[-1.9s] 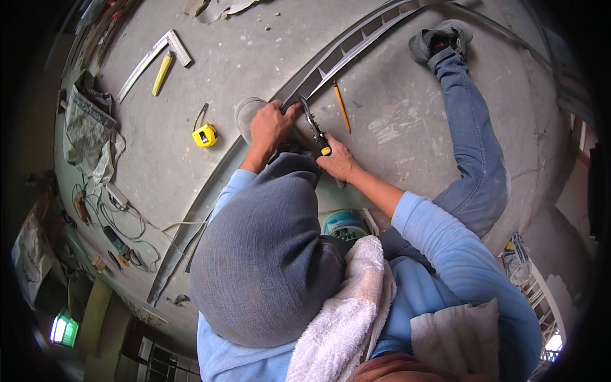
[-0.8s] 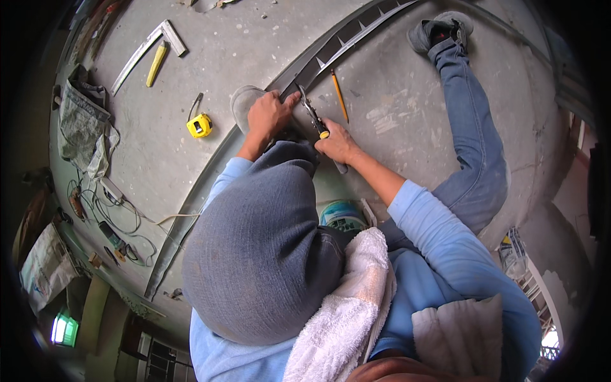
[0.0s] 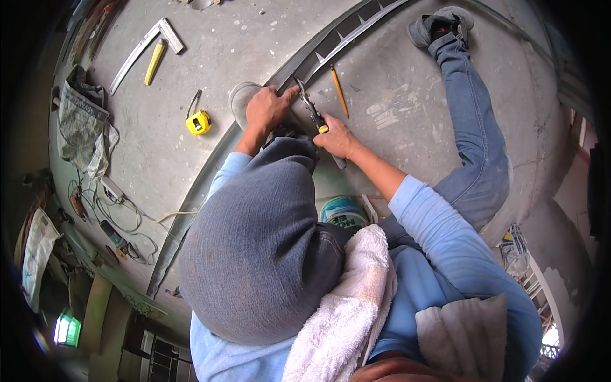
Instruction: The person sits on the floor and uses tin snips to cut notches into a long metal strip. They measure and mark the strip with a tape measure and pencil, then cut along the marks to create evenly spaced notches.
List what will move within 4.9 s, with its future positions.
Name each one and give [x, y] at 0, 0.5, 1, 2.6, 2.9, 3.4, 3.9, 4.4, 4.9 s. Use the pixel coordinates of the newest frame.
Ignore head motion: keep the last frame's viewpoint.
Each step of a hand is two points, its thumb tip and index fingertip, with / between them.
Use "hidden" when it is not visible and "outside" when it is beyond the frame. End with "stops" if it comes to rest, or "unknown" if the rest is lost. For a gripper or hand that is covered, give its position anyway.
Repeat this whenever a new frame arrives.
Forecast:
yellow-handled tin snips: [319, 121] [315, 122] [315, 120] [336, 131] [340, 126] stops
long notched metal strip: [291, 79] [290, 79] [288, 77] [283, 75] [265, 60] outside [243, 59] [248, 53] [248, 53]
left hand: [297, 89]/[276, 99] [297, 88]/[275, 99] [294, 87]/[274, 99] [271, 88]/[268, 94] [243, 75]/[238, 85] [261, 40]/[256, 46] [234, 49]/[221, 42] [177, 143]/[168, 134] [215, 120]/[193, 129]
right hand: [317, 138]/[320, 117] [313, 137]/[319, 122] [313, 136]/[319, 121] [328, 113]/[333, 111] [398, 6]/outside [69, 117]/[73, 99] [163, 337]/[136, 325] [410, 132]/[410, 128] [342, 86]/[355, 83]

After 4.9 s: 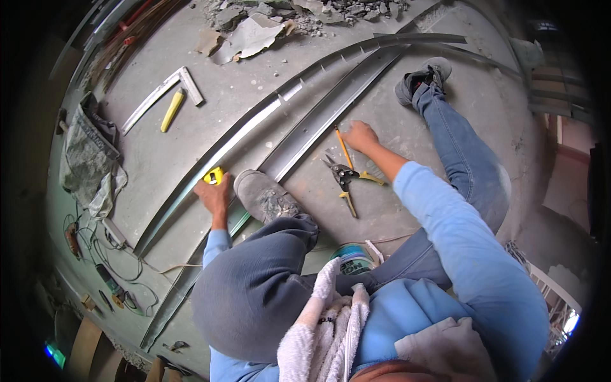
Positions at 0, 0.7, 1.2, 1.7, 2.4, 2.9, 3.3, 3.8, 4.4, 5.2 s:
long notched metal strip: [264, 110] [279, 103] [321, 100] [312, 117] stops
yellow tape measure: [213, 177] [181, 174] [225, 138] [230, 146] [235, 147] [220, 133] [231, 130] [279, 172] [246, 163] [259, 150]
orange pencil: [344, 148] [312, 102] [374, 95] [371, 113] [375, 117] [372, 126] [349, 123] [307, 179] [338, 141] [321, 141]
left hand: [226, 176]/[203, 183] [189, 169]/[175, 169] [240, 140]/[211, 130] [242, 154]/[218, 135] [242, 156]/[225, 138] [228, 143]/[210, 126] [245, 131]/[228, 126] [299, 186]/[275, 158] [255, 168]/[247, 160] [265, 148]/[254, 147]
right hand: [342, 143]/[353, 140] [299, 83]/[307, 91] [364, 78]/[370, 84] [357, 98]/[364, 100] [358, 101]/[364, 109] [361, 109]/[366, 115] [335, 130]/[337, 119] [285, 162]/[283, 162] [326, 121]/[329, 125] [310, 121]/[312, 127]

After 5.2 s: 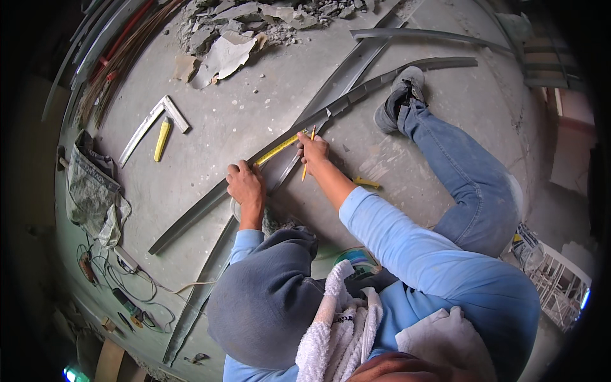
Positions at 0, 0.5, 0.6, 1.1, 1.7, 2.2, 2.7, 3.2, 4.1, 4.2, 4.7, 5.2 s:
long notched metal strip: [302, 127] [297, 129] [298, 129] [297, 131] [293, 133] [289, 136] [289, 137] [284, 140] [279, 145] [277, 145] [276, 148] [268, 152]
yellow tape measure: [250, 168] [246, 174] [245, 174] [245, 174] [244, 173] [244, 174] [244, 175] [244, 175] [244, 176] [243, 176] [244, 179] [248, 185]
orange pencil: [308, 153] [310, 148] [310, 148] [321, 149] [307, 127] [302, 127] [302, 126] [303, 125] [281, 140] stops
left hand: [256, 166]/[245, 166] [252, 165]/[243, 163] [253, 165]/[243, 164] [255, 163]/[243, 161] [256, 163]/[244, 162] [254, 163]/[245, 162] [249, 164]/[245, 162] [248, 165]/[246, 161] [249, 164]/[247, 162] [249, 165]/[246, 162] [249, 169]/[245, 163] [263, 184]/[241, 169]
right hand: [298, 132]/[301, 138] [300, 128]/[302, 134] [300, 128]/[302, 134] [313, 125]/[310, 135] [296, 133]/[300, 128] [291, 136]/[296, 131] [292, 134]/[297, 131] [292, 134]/[299, 129] [270, 151]/[276, 146] stops

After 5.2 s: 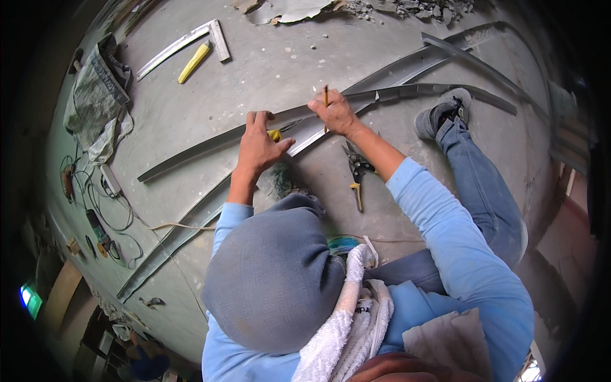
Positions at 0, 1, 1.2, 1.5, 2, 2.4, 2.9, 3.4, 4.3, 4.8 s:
long notched metal strip: [315, 109] [304, 111] [304, 111] [304, 111] [317, 104] [304, 110] [301, 112] [295, 113] [289, 115] [289, 115]
yellow tape measure: [273, 136] [279, 150] [253, 139] [231, 137] [228, 145] [220, 149] stops
orange pencil: [326, 105] [313, 138] [324, 129] [322, 127] [316, 114] [325, 96] [305, 104] [292, 114] [288, 114] [276, 116]
left hand: [290, 140]/[272, 117] [299, 158]/[277, 128] [266, 139]/[255, 134] [242, 134]/[233, 136] [238, 135]/[230, 138] [238, 135]/[229, 137] [240, 135]/[231, 137] stops
right hand: [307, 109]/[313, 112] [292, 141]/[296, 142] [306, 116]/[308, 120] [306, 117]/[307, 120] [301, 115]/[306, 118] [317, 84]/[314, 98] [295, 109]/[300, 107] [285, 119]/[289, 116] [282, 119]/[288, 115] [274, 120]/[278, 116]

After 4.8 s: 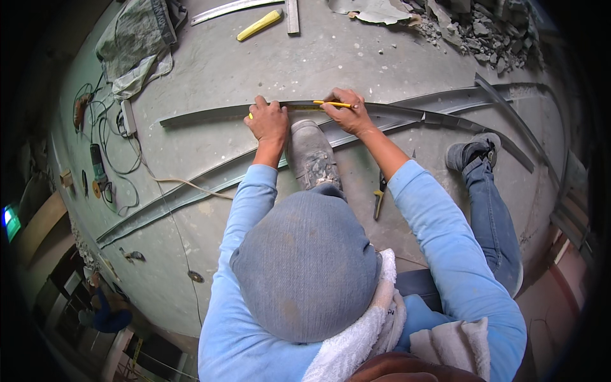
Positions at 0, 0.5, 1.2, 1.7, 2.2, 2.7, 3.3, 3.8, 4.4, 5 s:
yellow-handled tin snips: [381, 183] [381, 183] [381, 183] [381, 183] [381, 183] [381, 183] [381, 183] [375, 187] [386, 164] [386, 162]
long notched metal strip: [334, 107] [334, 108] [334, 108] [336, 108] [373, 104] [373, 104] [373, 104] [385, 110] [399, 111] [397, 109]
yellow tape measure: [264, 116] [264, 116] [271, 117] [274, 118] [323, 97] [423, 171] [427, 176] stops
orange pencil: [333, 103] [312, 104] [312, 107] [313, 109] [376, 111] [435, 186] [416, 186] stops
left hand: [285, 110]/[276, 109] [286, 109]/[276, 109] [289, 115]/[277, 112] [289, 118]/[278, 115] [317, 82]/[321, 81] [335, 115]/[330, 117] [359, 74]/[342, 59] [375, 118]/[379, 93] [400, 128]/[377, 111] [394, 106]/[388, 90]
right hand: [324, 107]/[329, 104] [302, 109]/[307, 104] [304, 111]/[308, 108] [306, 108]/[311, 108] [367, 85]/[354, 87] [407, 171]/[432, 165] [365, 204]/[396, 172] [380, 202]/[400, 197] [379, 189]/[386, 183] [367, 181]/[384, 156]

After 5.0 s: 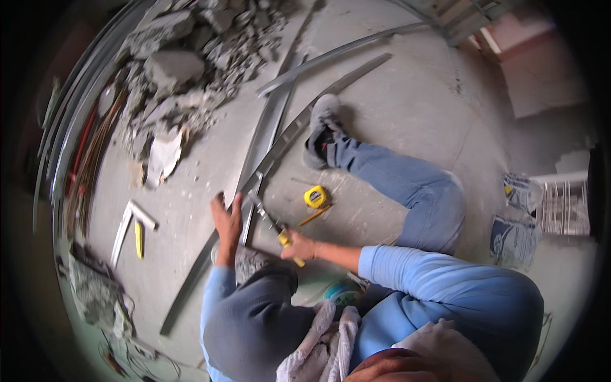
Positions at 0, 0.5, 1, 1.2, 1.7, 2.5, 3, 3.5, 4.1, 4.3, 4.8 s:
long notched metal strip: [244, 193] [238, 197] [242, 211] stops
left hand: [237, 199]/[226, 192] [232, 204]/[228, 205] [248, 212]/[234, 221] stops
right hand: [281, 255]/[277, 224] [299, 245]/[294, 224] [295, 251]/[287, 229] [293, 250]/[285, 229] [292, 249]/[283, 227] [292, 246]/[282, 225] [291, 244]/[282, 224] [290, 247]/[283, 227] [288, 244]/[283, 228] stops

